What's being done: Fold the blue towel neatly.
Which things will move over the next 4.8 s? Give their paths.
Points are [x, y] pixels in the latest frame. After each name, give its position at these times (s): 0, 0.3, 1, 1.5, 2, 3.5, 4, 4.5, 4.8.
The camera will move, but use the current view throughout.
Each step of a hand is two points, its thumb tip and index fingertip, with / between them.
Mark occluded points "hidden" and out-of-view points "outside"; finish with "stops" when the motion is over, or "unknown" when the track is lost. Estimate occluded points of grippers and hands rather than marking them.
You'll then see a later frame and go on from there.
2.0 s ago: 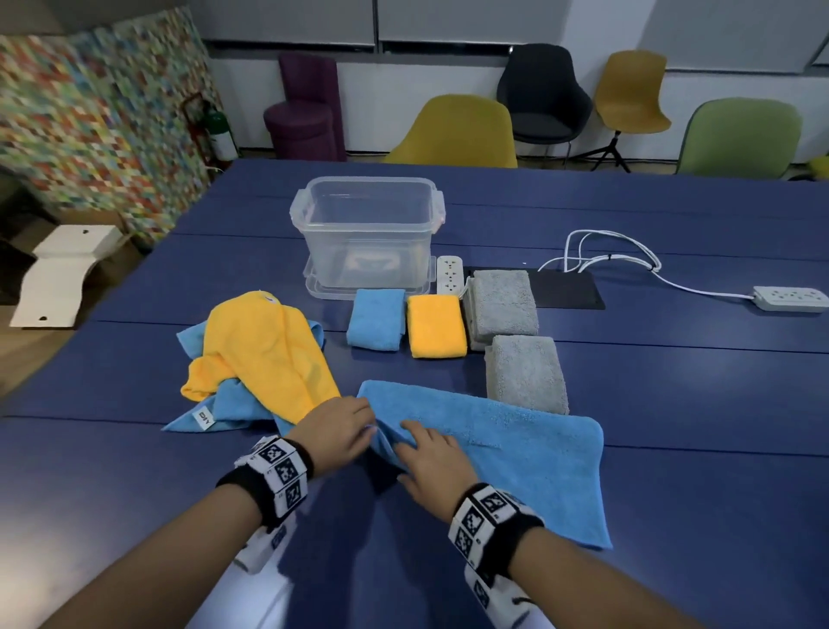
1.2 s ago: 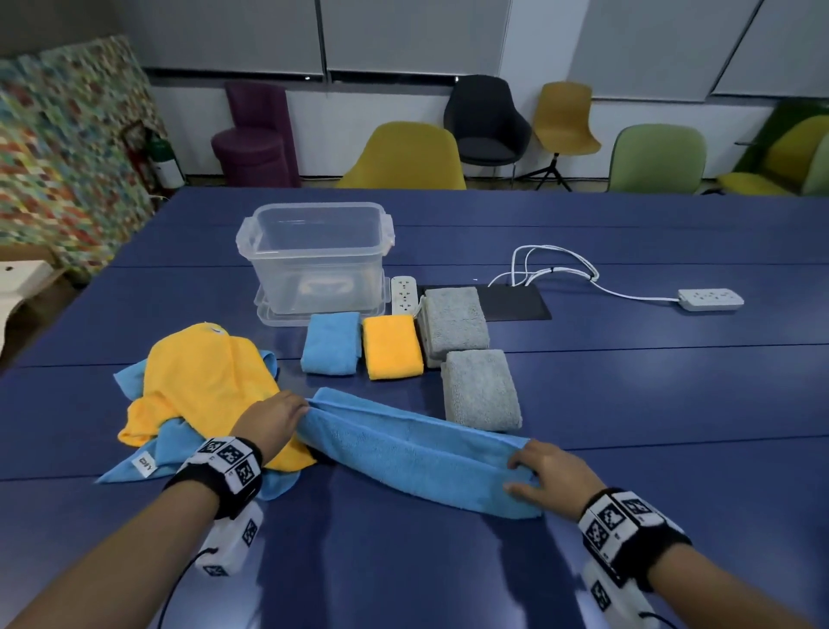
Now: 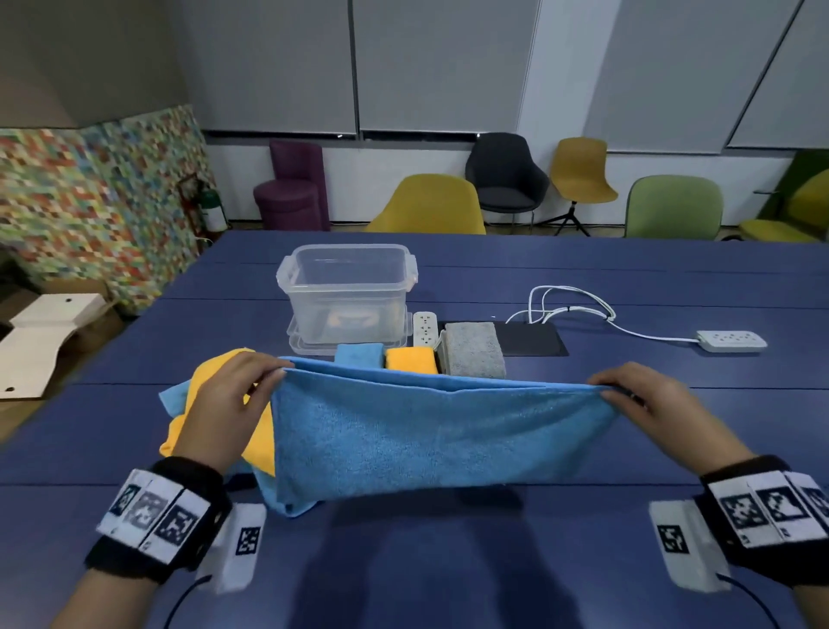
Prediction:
blue towel: [427, 431] [443, 419] [453, 520] [455, 528] [456, 527] [432, 507] [450, 489] [461, 498] [457, 495]
left hand: [281, 367]/[288, 371] [217, 365]/[250, 337] [303, 562]/[328, 535] [275, 591]/[346, 535] [447, 512]/[443, 523] [326, 471]/[314, 468] [410, 475]/[398, 430] [414, 477]/[406, 478] [397, 468]/[388, 447]
right hand: [598, 394]/[587, 391] [652, 376]/[637, 373] [611, 580]/[591, 542] [599, 591]/[577, 549] [463, 542]/[466, 521] [396, 530]/[400, 466] [407, 452]/[404, 470] [429, 480]/[439, 467] [436, 490]/[424, 480]

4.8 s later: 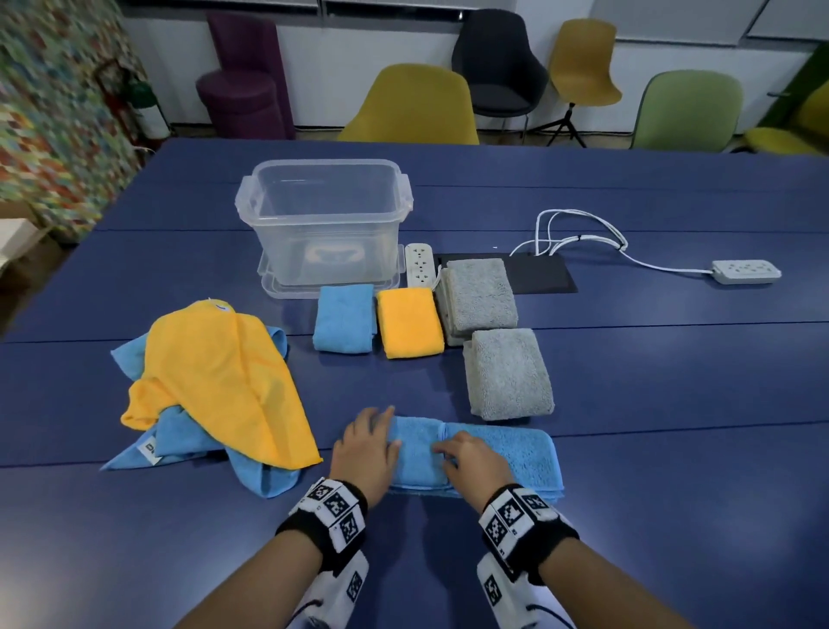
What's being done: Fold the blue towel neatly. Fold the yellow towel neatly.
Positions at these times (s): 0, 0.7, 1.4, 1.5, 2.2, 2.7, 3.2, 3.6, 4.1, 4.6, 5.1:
blue towel: [466, 455] [511, 459] [485, 496] [487, 494] [492, 500] [432, 462] [353, 314] [348, 317] [335, 303] [342, 305] [342, 305]
yellow towel: [220, 379] [220, 379] [220, 379] [220, 379] [220, 379] [220, 379] [220, 379] [220, 379] [226, 390] [285, 391] [331, 350]
left hand: [401, 431]/[388, 405] [473, 431]/[476, 452] [482, 471]/[473, 464] [483, 465]/[477, 465] [501, 470]/[482, 456] [421, 422]/[410, 422] [331, 312]/[320, 276] [330, 310]/[327, 287] [232, 334]/[214, 303] [293, 340]/[284, 344] [305, 291]/[315, 260]
right hand: [443, 451]/[429, 439] [475, 463]/[475, 459] [509, 494]/[488, 474] [514, 487]/[494, 472] [523, 476]/[534, 470] [447, 438]/[455, 430] [375, 310]/[366, 299] [351, 337]/[355, 313] [342, 334]/[334, 315] [298, 359]/[296, 341] [345, 266]/[325, 266]

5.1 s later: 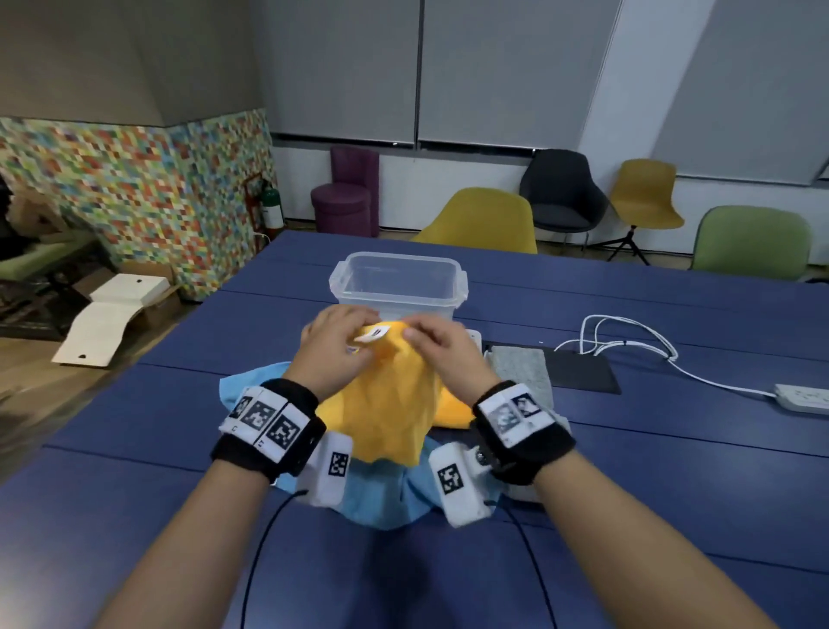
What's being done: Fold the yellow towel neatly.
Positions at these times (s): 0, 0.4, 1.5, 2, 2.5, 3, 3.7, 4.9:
yellow towel: [385, 396] [471, 395] [534, 398] [516, 520] [516, 576] [544, 559] [553, 557] [493, 525]
left hand: [378, 341]/[386, 323] [486, 278]/[483, 290] [306, 214]/[311, 202] [400, 353]/[406, 352] [387, 587]/[370, 604] [413, 566]/[404, 574] [444, 518]/[447, 492] [378, 471]/[387, 465]
right hand: [407, 329]/[393, 328] [528, 296]/[513, 299] outside/[806, 347] [658, 394]/[653, 397] [689, 626]/[669, 618] [446, 581]/[439, 553] [441, 497]/[450, 504] [614, 529]/[607, 523]

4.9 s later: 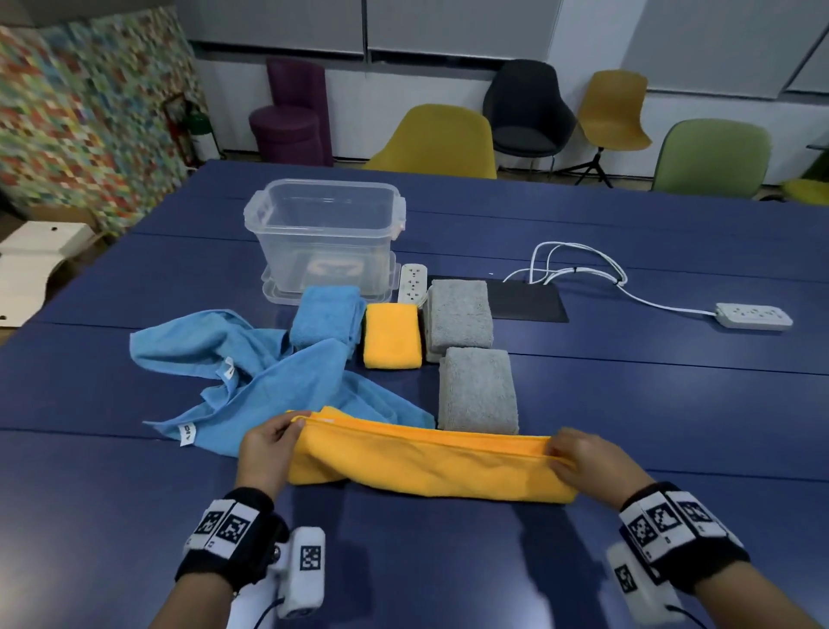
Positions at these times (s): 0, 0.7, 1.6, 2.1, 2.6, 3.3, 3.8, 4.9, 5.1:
yellow towel: [431, 460] [427, 457] [431, 458] [412, 496] [416, 516] [413, 524] [411, 523] [415, 518] [412, 514]
left hand: [300, 421]/[311, 413] [299, 415]/[307, 410] [221, 381]/[245, 382] [274, 459]/[290, 444] [226, 594]/[274, 533] [335, 541]/[340, 531] [349, 511]/[348, 470] [278, 494]/[274, 478] [271, 491]/[275, 482]
right hand: [545, 457]/[539, 451] [546, 437]/[550, 448] [610, 378]/[576, 374] [552, 464]/[545, 464] [542, 539]/[529, 525] [480, 515]/[483, 508] [483, 525]/[488, 471] [551, 521]/[548, 517] [590, 554]/[559, 516]

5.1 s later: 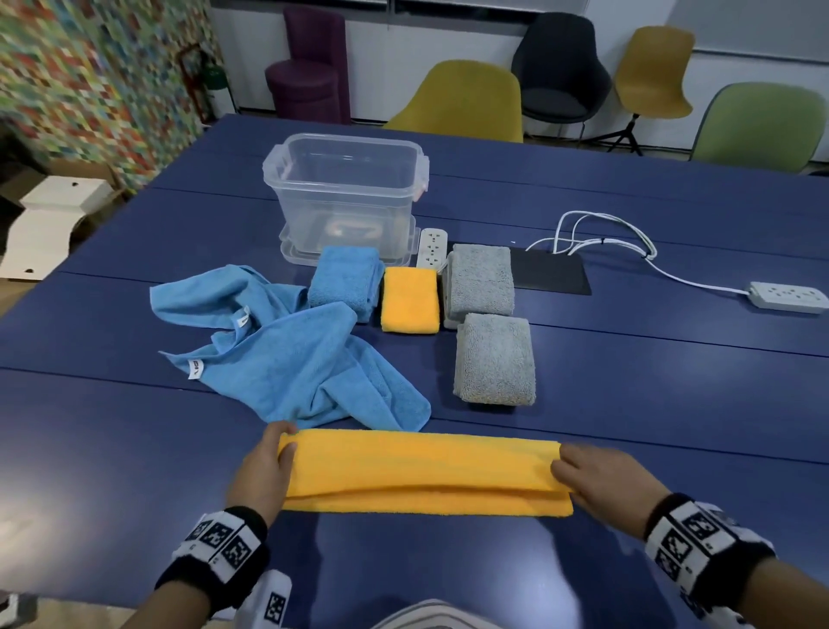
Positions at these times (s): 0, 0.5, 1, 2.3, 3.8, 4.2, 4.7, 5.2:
yellow towel: [426, 472] [427, 474] [426, 474] [422, 464] [451, 465] [486, 478] [463, 482] [397, 346]
left hand: [290, 442]/[294, 435] [299, 484]/[302, 455] [375, 475]/[373, 433] [353, 422]/[337, 379] [417, 453]/[438, 438] [474, 445]/[481, 414] [484, 453]/[468, 441] [386, 309]/[386, 317]
right hand: [600, 520]/[573, 482] [563, 524]/[552, 500] [475, 484]/[477, 434] [388, 422]/[391, 436] [422, 433]/[422, 439] [510, 484]/[515, 476] [492, 462]/[493, 443] [421, 323]/[442, 308]

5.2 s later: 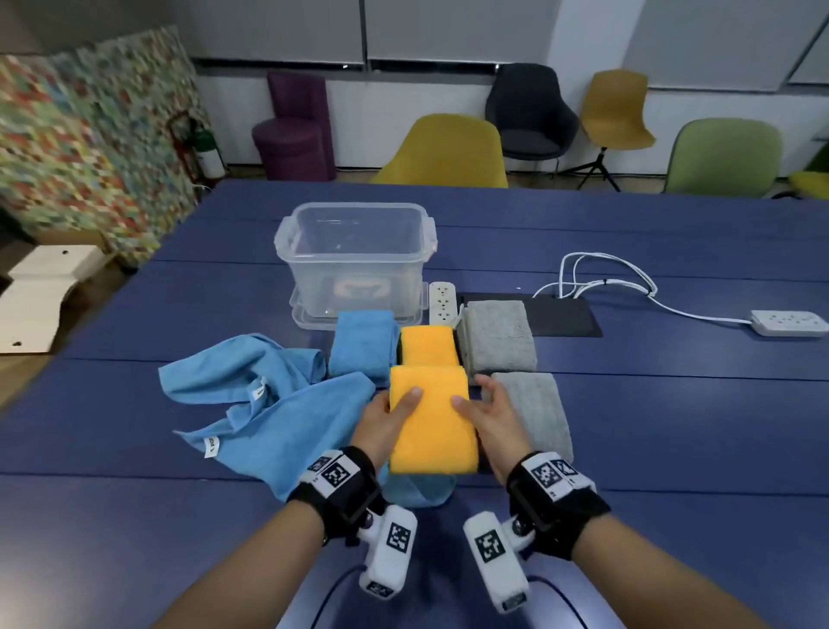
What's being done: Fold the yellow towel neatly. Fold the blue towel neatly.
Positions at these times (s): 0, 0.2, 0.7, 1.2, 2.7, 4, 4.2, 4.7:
yellow towel: [431, 419] [421, 362] [426, 351] [432, 349] hidden [429, 352] stops
blue towel with white tag: [295, 434] [295, 434] [295, 434] [342, 443] [424, 430] [449, 496] [452, 492] [454, 486]
left hand: [418, 383]/[415, 388] [411, 341]/[395, 333] [391, 324]/[394, 308] [337, 389]/[335, 389] [140, 315]/[126, 327] [283, 516]/[287, 514] [295, 544]/[300, 526] [319, 504]/[312, 512]
right hand: [454, 394]/[471, 375] [448, 342]/[444, 334] [441, 346]/[438, 333] [400, 351]/[421, 360] [773, 299]/[760, 291] [601, 555]/[594, 540] [589, 606]/[573, 594] [587, 578]/[572, 570]

